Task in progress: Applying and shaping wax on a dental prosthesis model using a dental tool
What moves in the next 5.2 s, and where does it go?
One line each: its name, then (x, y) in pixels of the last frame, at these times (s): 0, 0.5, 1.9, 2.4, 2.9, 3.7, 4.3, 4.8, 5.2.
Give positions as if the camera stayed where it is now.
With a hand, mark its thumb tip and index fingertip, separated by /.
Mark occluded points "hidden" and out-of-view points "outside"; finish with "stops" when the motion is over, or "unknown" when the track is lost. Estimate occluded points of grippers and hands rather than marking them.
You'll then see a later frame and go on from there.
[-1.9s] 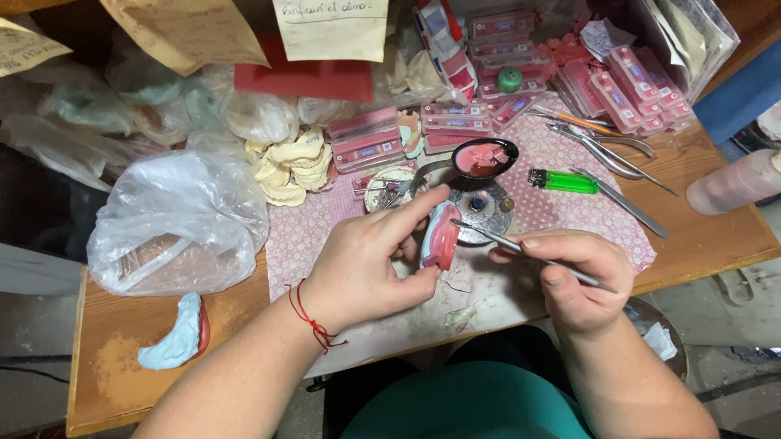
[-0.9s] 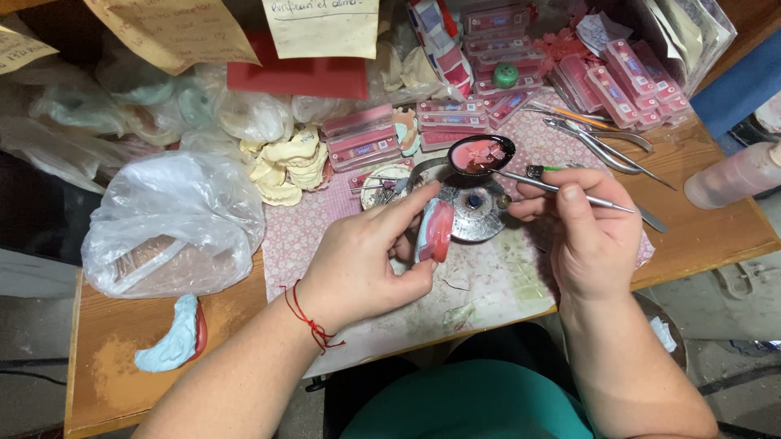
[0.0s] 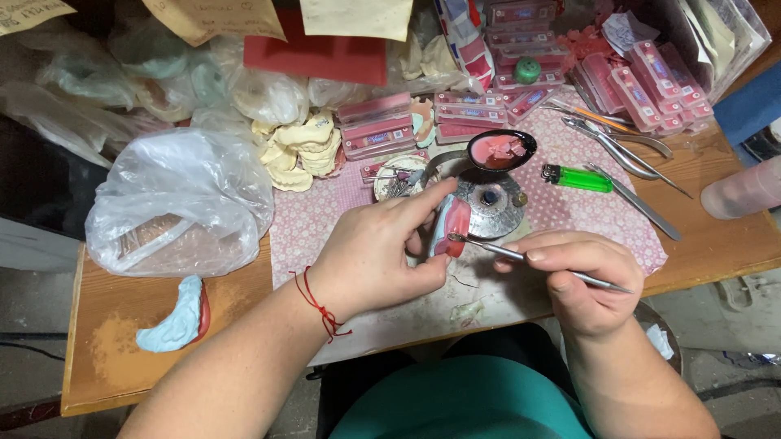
metal dental wax spatula: (541, 262) (549, 259) (585, 204) (584, 192) (546, 251) (542, 251) (576, 220) (580, 193) (573, 232)
right hand: (554, 280)/(531, 262) (561, 275)/(542, 258) (589, 204)/(575, 189) (587, 186)/(572, 181) (559, 267)/(543, 246) (552, 269)/(535, 246) (585, 224)/(563, 209) (586, 189)/(569, 182) (587, 243)/(566, 220)

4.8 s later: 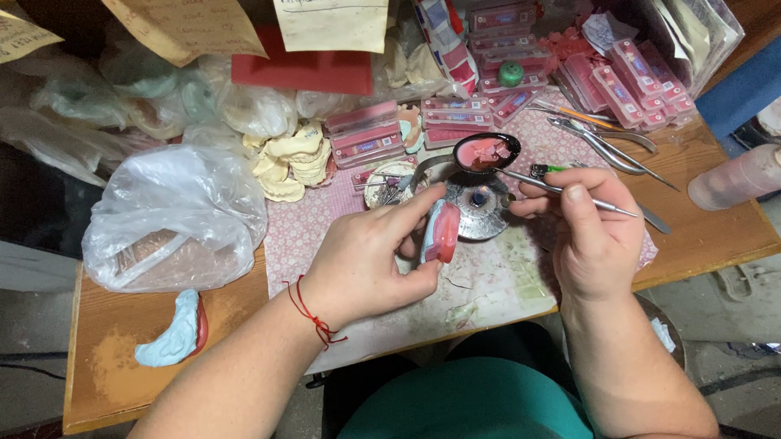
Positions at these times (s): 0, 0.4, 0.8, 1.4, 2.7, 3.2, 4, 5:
metal dental wax spatula: (564, 191) (558, 230) (532, 251) (533, 250) (531, 253) (567, 198) (567, 210) (527, 258)
right hand: (569, 187)/(553, 181) (572, 240)/(551, 219) (546, 266)/(526, 248) (549, 267)/(529, 246) (550, 276)/(528, 249) (582, 203)/(565, 188) (584, 212)/(558, 197) (543, 277)/(519, 256)

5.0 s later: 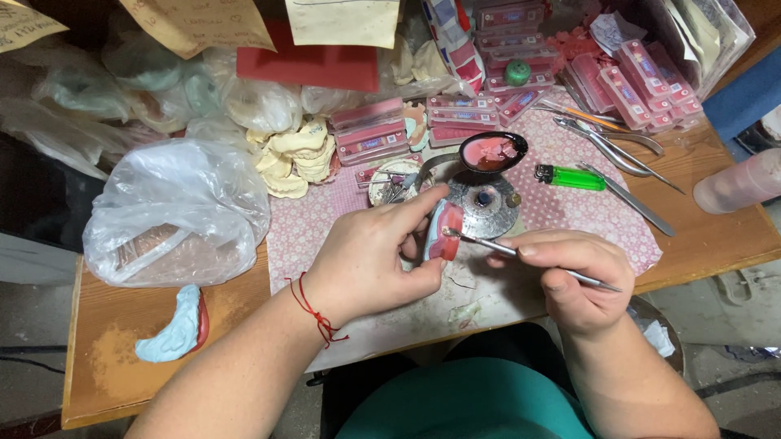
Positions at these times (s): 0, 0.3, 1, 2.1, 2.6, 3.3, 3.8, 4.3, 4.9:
blue dental model with red wax rim: (443, 230) (444, 231) (446, 233) (441, 230) (442, 231) (453, 244) (461, 264) (460, 262) (455, 250)
metal dental wax spatula: (532, 259) (531, 257) (539, 244) (580, 198) (597, 206) (588, 261) (592, 257) (587, 255) (584, 254)
left hand: (435, 262)/(448, 191) (435, 262)/(448, 190) (436, 269)/(452, 189) (432, 265)/(448, 188) (430, 265)/(448, 188) (436, 275)/(463, 196) (435, 287)/(476, 218) (434, 283)/(474, 214) (431, 284)/(472, 203)
right hand: (548, 278)/(524, 257) (549, 279)/(523, 255) (560, 266)/(538, 237) (591, 201)/(578, 190) (610, 210)/(598, 202) (605, 259)/(577, 256) (611, 256)/(585, 253) (607, 252)/(577, 249) (601, 249)/(573, 248)

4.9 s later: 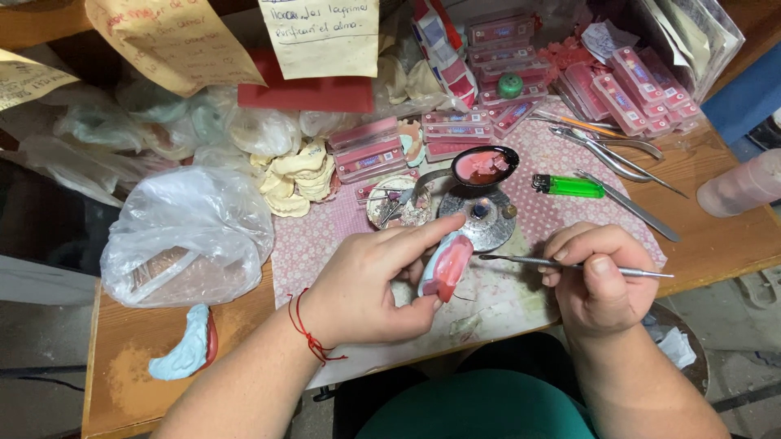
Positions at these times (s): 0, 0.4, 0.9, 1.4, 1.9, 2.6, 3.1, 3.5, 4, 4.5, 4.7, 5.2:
blue dental model with red wax rim: (447, 266) (439, 262) (438, 280) (432, 250) (428, 244) (431, 253) (436, 252) stops
metal dental wax spatula: (576, 266) (574, 265) (574, 265) (554, 236) (553, 224) (565, 200) (562, 215) (525, 252) (528, 260) (545, 252) (562, 200) (567, 200)
left hand: (425, 300)/(461, 219) (424, 296)/(462, 229) (417, 308)/(468, 247) (421, 288)/(448, 199) (434, 287)/(444, 213) (428, 291)/(440, 228) (431, 287)/(431, 218) (427, 286)/(432, 221) (427, 285)/(433, 227) (428, 286)/(432, 217) stops
right hand: (591, 261)/(565, 260) (591, 261)/(565, 258) (591, 258)/(563, 260) (569, 228)/(536, 224) (554, 215)/(538, 215) (567, 193)/(552, 190) (578, 213)/(556, 208) (542, 263)/(523, 247) (543, 271)/(526, 256) (557, 258)/(534, 242) (575, 196)/(549, 187) (579, 197)/(559, 191)

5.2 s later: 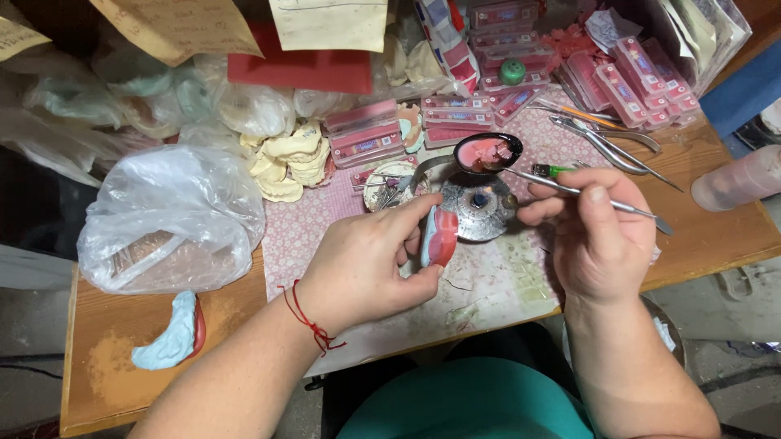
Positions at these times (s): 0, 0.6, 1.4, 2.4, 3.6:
metal dental wax spatula: (576, 191) (536, 251) (537, 254) (573, 210) (521, 250)
left hand: (435, 273)/(440, 202) (433, 273)/(440, 205) (436, 272)/(446, 203) (428, 268)/(439, 197) (427, 273)/(417, 249)
right hand: (589, 188)/(567, 182) (551, 264)/(529, 248) (555, 273)/(533, 250) (580, 205)/(559, 194) (535, 264)/(514, 249)

